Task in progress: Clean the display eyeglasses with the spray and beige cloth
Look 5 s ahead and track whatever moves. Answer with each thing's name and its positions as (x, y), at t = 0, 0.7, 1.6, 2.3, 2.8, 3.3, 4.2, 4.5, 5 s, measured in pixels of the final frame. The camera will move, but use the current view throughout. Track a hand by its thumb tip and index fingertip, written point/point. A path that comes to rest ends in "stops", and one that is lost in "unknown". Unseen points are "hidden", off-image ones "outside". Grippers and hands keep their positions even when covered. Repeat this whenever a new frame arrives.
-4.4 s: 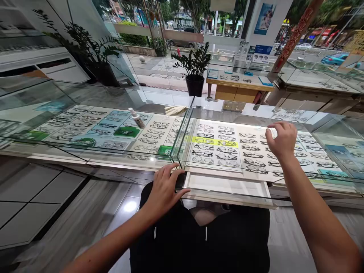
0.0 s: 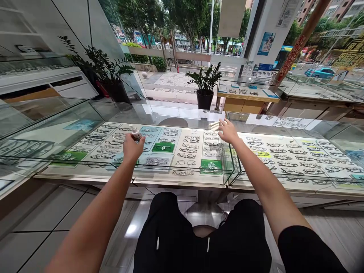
beige cloth: (215, 126) (244, 129) (245, 141) stops
white display case drawer: (180, 184) (180, 184) (179, 184) (177, 197) stops
right hand: (218, 132)/(217, 131) (249, 131)/(251, 124) (245, 136)/(247, 131) (200, 181)/(199, 187) (211, 167)/(209, 170) unknown

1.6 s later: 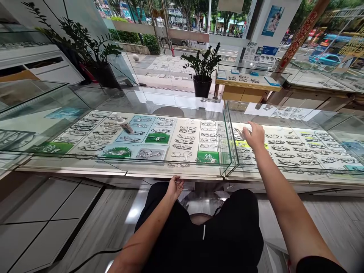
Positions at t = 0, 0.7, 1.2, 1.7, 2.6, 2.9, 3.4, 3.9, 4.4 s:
white display case drawer: (175, 177) (173, 189) stops
left hand: (180, 177)/(177, 180) (166, 181)/(169, 175) (162, 167)/(150, 150) unknown
right hand: (245, 128)/(247, 123) (196, 177)/(195, 183) (208, 160)/(207, 163) unknown

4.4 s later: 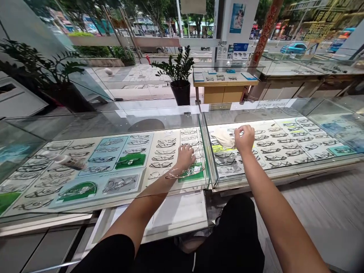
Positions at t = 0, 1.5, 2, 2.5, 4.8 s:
thin metal-framed eyeglasses: (189, 156) (190, 161) (188, 205) (186, 207) (186, 153)
left hand: (194, 156)/(194, 155) (192, 165)/(190, 161) (179, 207)/(180, 211) (179, 210)/(176, 217) (191, 146)/(191, 142)

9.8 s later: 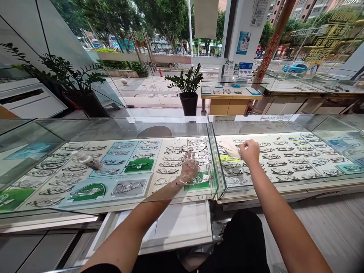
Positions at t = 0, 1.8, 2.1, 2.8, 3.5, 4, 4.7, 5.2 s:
thin metal-framed eyeglasses: hidden hidden (193, 185) (194, 182) (196, 154) stops
right hand: (242, 145)/(244, 149) (240, 145)/(242, 149) (241, 145)/(242, 149) (241, 146)/(242, 150) (240, 146)/(241, 150) (195, 185)/(202, 193) (166, 197)/(167, 189) (165, 192)/(167, 187)

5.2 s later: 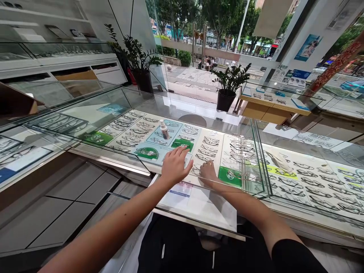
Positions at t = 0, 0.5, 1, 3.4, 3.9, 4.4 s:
dark thin-framed eyeglasses: (198, 173) (199, 182) (196, 205) (212, 164) stops
dark thin-framed eyeglasses: (207, 164) (207, 164) (207, 164) hidden (199, 184) (204, 168)
left hand: (192, 160)/(191, 150) (192, 160)/(192, 150) (191, 159)/(191, 150) (184, 155)/(185, 154) stops
right hand: (200, 173)/(201, 170) (202, 188)/(203, 187) (204, 212)/(208, 211) unknown

